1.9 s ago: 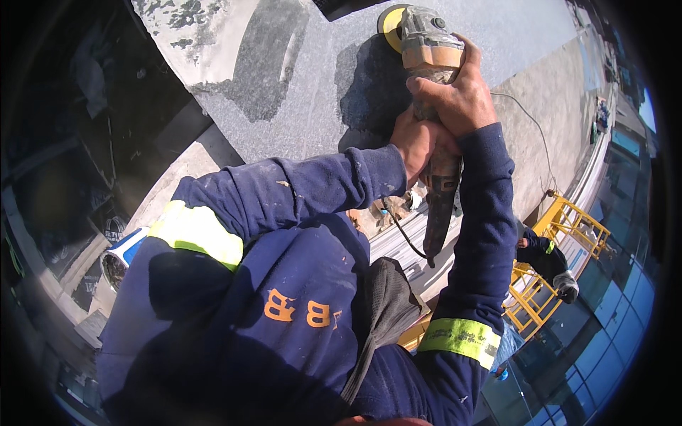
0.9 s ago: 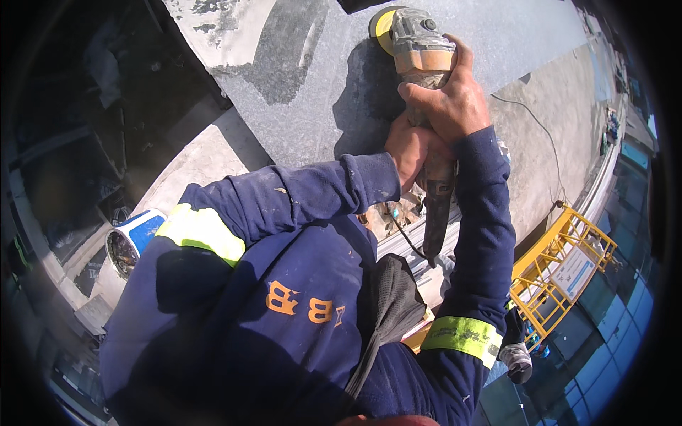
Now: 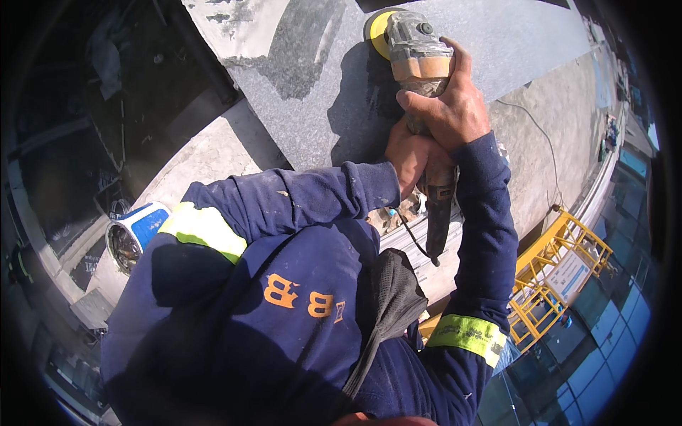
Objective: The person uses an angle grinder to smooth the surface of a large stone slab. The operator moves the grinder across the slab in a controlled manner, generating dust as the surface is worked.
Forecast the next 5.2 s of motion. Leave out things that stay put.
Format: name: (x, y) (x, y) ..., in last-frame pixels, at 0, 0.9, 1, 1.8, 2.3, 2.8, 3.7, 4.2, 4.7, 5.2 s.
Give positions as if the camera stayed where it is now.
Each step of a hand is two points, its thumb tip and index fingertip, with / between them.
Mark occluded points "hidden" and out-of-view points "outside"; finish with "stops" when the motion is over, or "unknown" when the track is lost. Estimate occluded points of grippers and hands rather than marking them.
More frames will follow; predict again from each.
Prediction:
angle grinder with yellow pad: (428, 115) (440, 113) (436, 114) (473, 124) (451, 130) (455, 131) (485, 147) (486, 157) (482, 167) (480, 171)
left hand: (444, 138)/(450, 121) (453, 158)/(458, 124) (451, 146)/(455, 121) (475, 162)/(476, 148) (450, 146)/(453, 142) (457, 145)/(458, 146) (476, 182)/(487, 149) (473, 194)/(488, 164) (469, 204)/(482, 185) (465, 207)/(482, 186)
right hand: (409, 94)/(450, 44) (420, 87)/(464, 46) (416, 91)/(459, 45) (410, 256)/(419, 258) (353, 257)/(350, 258) (344, 239)/(345, 239) (480, 188)/(500, 179) (483, 141)/(523, 133) (473, 145)/(513, 131) (475, 148)/(511, 134)

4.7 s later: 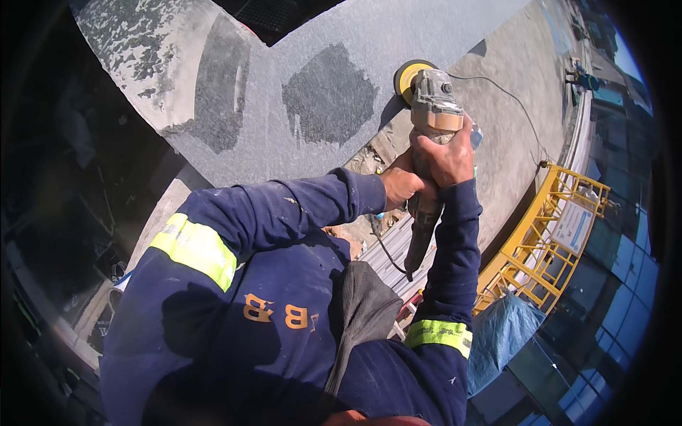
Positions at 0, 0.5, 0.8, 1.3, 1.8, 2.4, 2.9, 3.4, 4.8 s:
angle grinder with yellow pad: (433, 155) (433, 160) (434, 162) (433, 158) (436, 166) (438, 161) (438, 152) (438, 155) (452, 162)
left hand: (429, 197)/(439, 173) (427, 200)/(441, 174) (429, 198)/(443, 167) (434, 191)/(446, 162) (433, 198)/(445, 163) (442, 185)/(448, 167) (437, 180)/(450, 154) (439, 180)/(450, 148) (434, 205)/(448, 158)
right hand: (417, 137)/(458, 109) (420, 139)/(458, 113) (421, 137)/(457, 114) (420, 131)/(457, 110) (424, 139)/(466, 119) (433, 123)/(478, 108) (429, 116)/(469, 95) (427, 120)/(468, 93) (454, 146)/(486, 142)

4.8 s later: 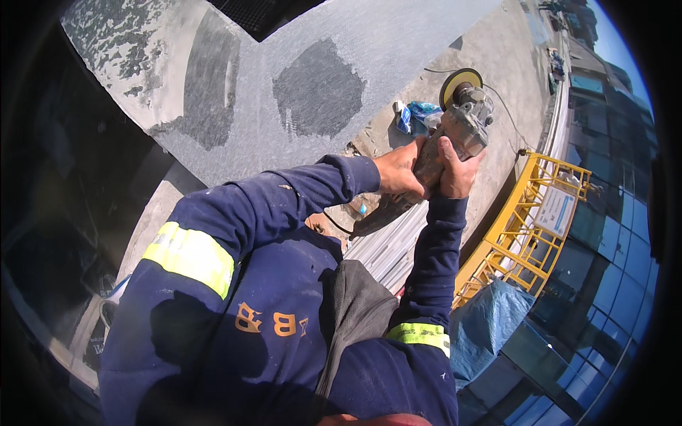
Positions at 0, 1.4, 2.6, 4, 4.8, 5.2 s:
angle grinder with yellow pad: (439, 151) (421, 163) (389, 171) (413, 158) (413, 164) (418, 161)
left hand: (423, 194)/(434, 148) (425, 200)/(430, 151) (395, 211)/(399, 159) (433, 190)/(416, 136) (434, 194)/(423, 146) (437, 191)/(423, 142)
right hand: (441, 136)/(470, 131) (410, 145)/(451, 101) (369, 164)/(405, 105) (388, 145)/(417, 89) (391, 150)/(415, 95) (394, 146)/(421, 95)

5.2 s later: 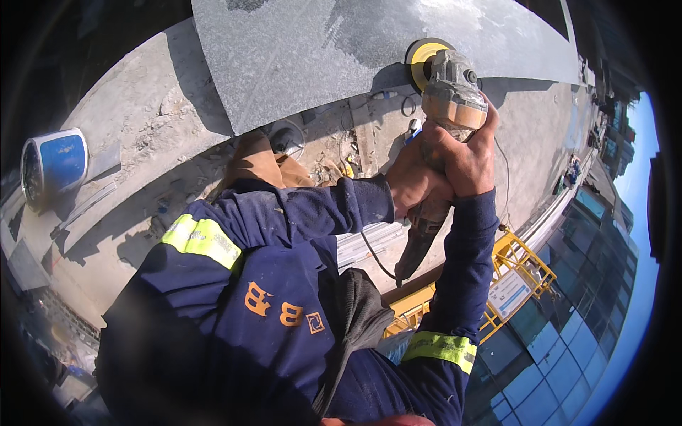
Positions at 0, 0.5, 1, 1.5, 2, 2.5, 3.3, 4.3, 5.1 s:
angle grinder with yellow pad: (442, 155) (450, 147) (439, 151) (436, 152) (423, 156) (417, 160) (430, 156) (455, 136) (456, 130)
left hand: (449, 197)/(455, 142) (458, 185)/(466, 143) (442, 188)/(454, 144) (441, 194)/(451, 144) (428, 196)/(436, 138) (427, 200)/(431, 137) (440, 196)/(444, 141) (462, 169)/(470, 142) (466, 163)/(473, 140)
right hand: (429, 125)/(476, 96) (441, 113)/(484, 93) (422, 117)/(473, 88) (420, 120)/(471, 88) (403, 130)/(459, 92) (398, 134)/(455, 90) (414, 125)/(465, 89) (449, 102)/(490, 89) (447, 96)/(487, 83)

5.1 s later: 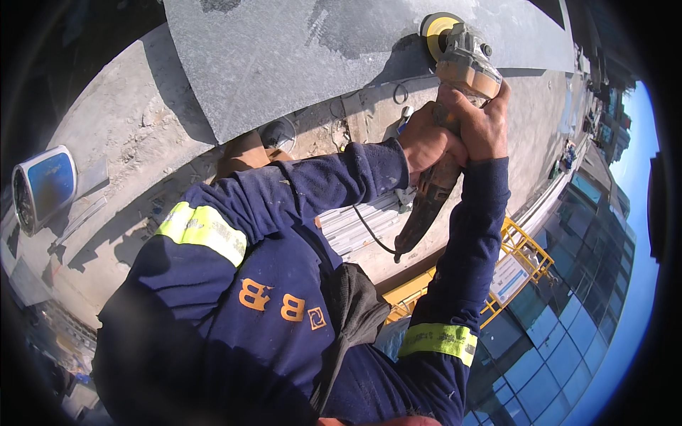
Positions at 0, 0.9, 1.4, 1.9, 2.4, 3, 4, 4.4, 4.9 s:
angle grinder with yellow pad: (452, 125) (438, 132) (423, 151) (428, 140) (429, 138) (441, 127) (407, 156) (427, 143) (432, 137)
left hand: (463, 160)/(470, 135) (448, 172)/(457, 137) (431, 191)/(438, 131) (437, 179)/(445, 136) (439, 174)/(446, 142) (448, 162)/(456, 137) (423, 199)/(421, 128) (437, 184)/(441, 128) (440, 178)/(448, 135)
right hand: (443, 90)/(484, 75) (426, 103)/(475, 74) (404, 123)/(458, 83) (414, 110)/(471, 81) (417, 107)/(473, 80) (433, 89)/(480, 75) (381, 137)/(440, 83) (407, 114)/(464, 75) (417, 100)/(471, 68)

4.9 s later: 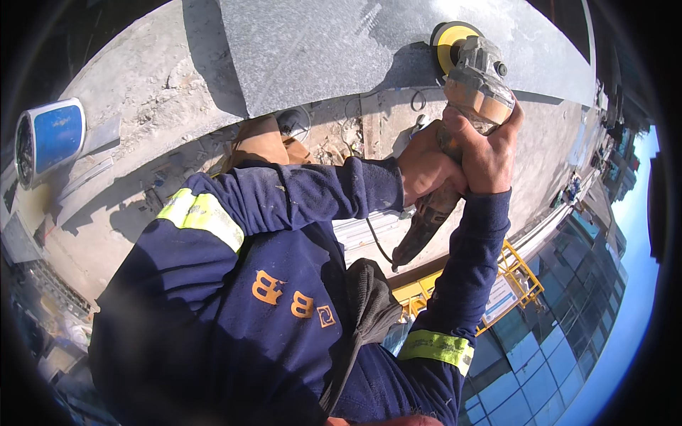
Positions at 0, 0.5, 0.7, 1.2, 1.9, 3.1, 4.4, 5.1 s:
angle grinder with yellow pad: (458, 147) (441, 153) (442, 159) (436, 158) (467, 141) (471, 139) stops
left hand: (461, 188)/(473, 147) (447, 198)/(458, 135) (449, 206)/(459, 142) (447, 203)/(455, 138) (473, 185)/(483, 152) (475, 179)/(482, 142) (472, 182)/(482, 141) (479, 176)/(488, 144)
right hand: (451, 108)/(503, 87) (420, 122)/(485, 85) (426, 130)/(486, 95) (418, 132)/(482, 92) (461, 112)/(505, 97) (465, 105)/(511, 92) (461, 103)/(507, 86) (468, 102)/(510, 90)

